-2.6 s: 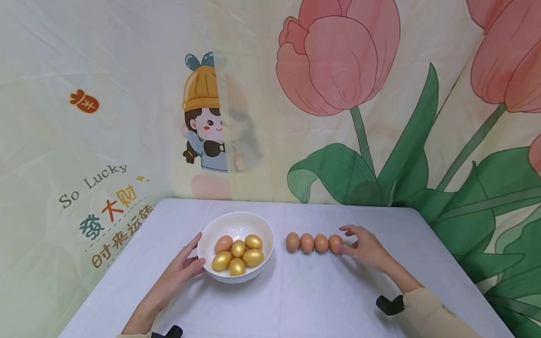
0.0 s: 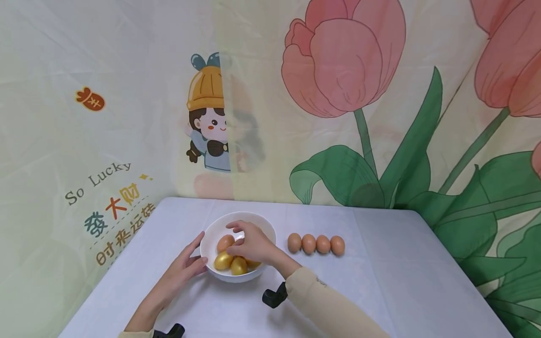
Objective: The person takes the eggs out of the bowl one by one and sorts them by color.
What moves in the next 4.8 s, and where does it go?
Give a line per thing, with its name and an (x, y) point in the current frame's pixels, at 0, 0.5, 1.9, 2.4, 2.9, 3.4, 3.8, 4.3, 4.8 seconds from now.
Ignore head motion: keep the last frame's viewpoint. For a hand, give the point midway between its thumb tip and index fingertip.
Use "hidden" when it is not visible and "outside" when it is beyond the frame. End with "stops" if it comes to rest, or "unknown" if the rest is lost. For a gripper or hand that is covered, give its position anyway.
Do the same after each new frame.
brown egg: (225, 243) (223, 242) (224, 237) (242, 231) (285, 223) (326, 225) (348, 236) (353, 243) (353, 246)
right hand: (223, 241) (218, 242) (218, 238) (237, 234) (281, 226) (322, 227) (346, 238) (351, 243) (350, 247)

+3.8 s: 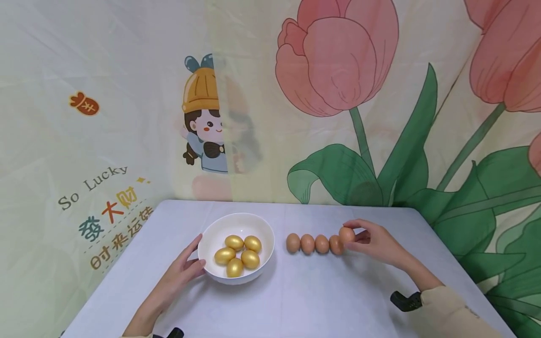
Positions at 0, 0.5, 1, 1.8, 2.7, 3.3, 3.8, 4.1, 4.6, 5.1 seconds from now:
brown egg: (346, 236) (351, 242) stops
golden egg: (234, 242) (234, 242) (234, 242) (234, 242) (234, 242) (234, 242) (234, 242) (234, 242) (219, 242) (213, 248)
right hand: (344, 237) (349, 243) (348, 246) (349, 239) (307, 227) (254, 233) (234, 240) (227, 240) (216, 245) (208, 250)

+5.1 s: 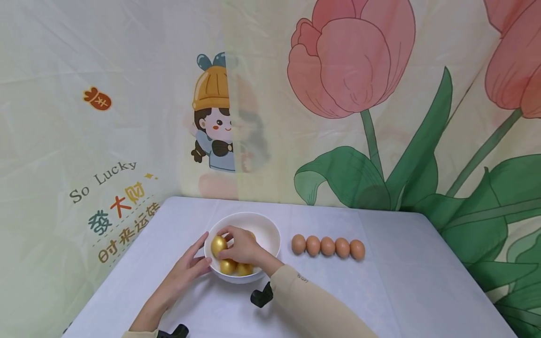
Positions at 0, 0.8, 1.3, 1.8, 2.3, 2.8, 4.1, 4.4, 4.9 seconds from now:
golden egg: (219, 246) (239, 232) (283, 237) (302, 252) (303, 262) (302, 266) (304, 265) (309, 266) (309, 266)
right hand: (214, 248) (234, 233) (278, 237) (298, 254) (298, 261) (297, 264) (302, 262) (304, 250) (282, 238)

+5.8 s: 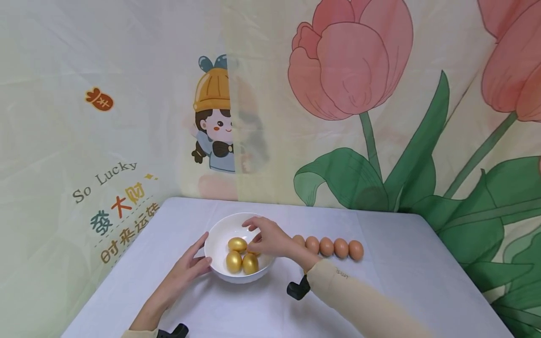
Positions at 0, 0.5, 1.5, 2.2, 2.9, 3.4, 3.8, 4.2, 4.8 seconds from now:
golden egg: (238, 244) (238, 244) (225, 245) (242, 233) (294, 242) (323, 256) (326, 262) (323, 265) (319, 266)
right hand: (242, 239) (232, 242) (218, 245) (236, 235) (289, 245) (320, 258) (323, 262) (319, 265) (315, 267)

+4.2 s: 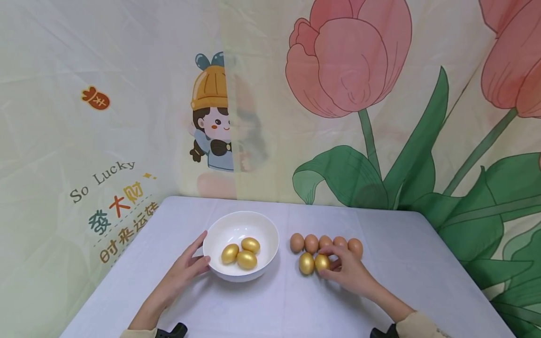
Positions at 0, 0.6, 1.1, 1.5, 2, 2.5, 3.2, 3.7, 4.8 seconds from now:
right hand: (318, 264) (313, 265) (311, 264) (311, 264) (310, 264) (315, 262) (290, 246) (258, 241) (223, 249)

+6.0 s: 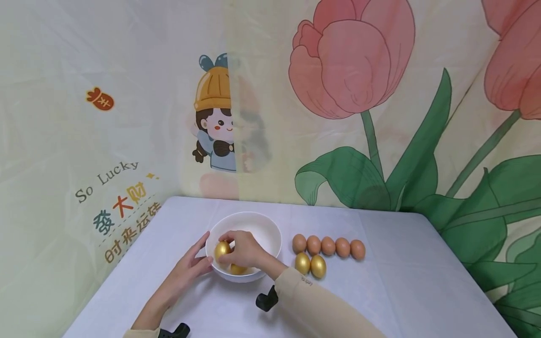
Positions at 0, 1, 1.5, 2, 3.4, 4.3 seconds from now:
golden egg: (222, 252) (290, 236) (323, 248) (337, 259) (332, 266) (333, 266)
right hand: (216, 252) (284, 236) (319, 248) (333, 259) (329, 265) (333, 262)

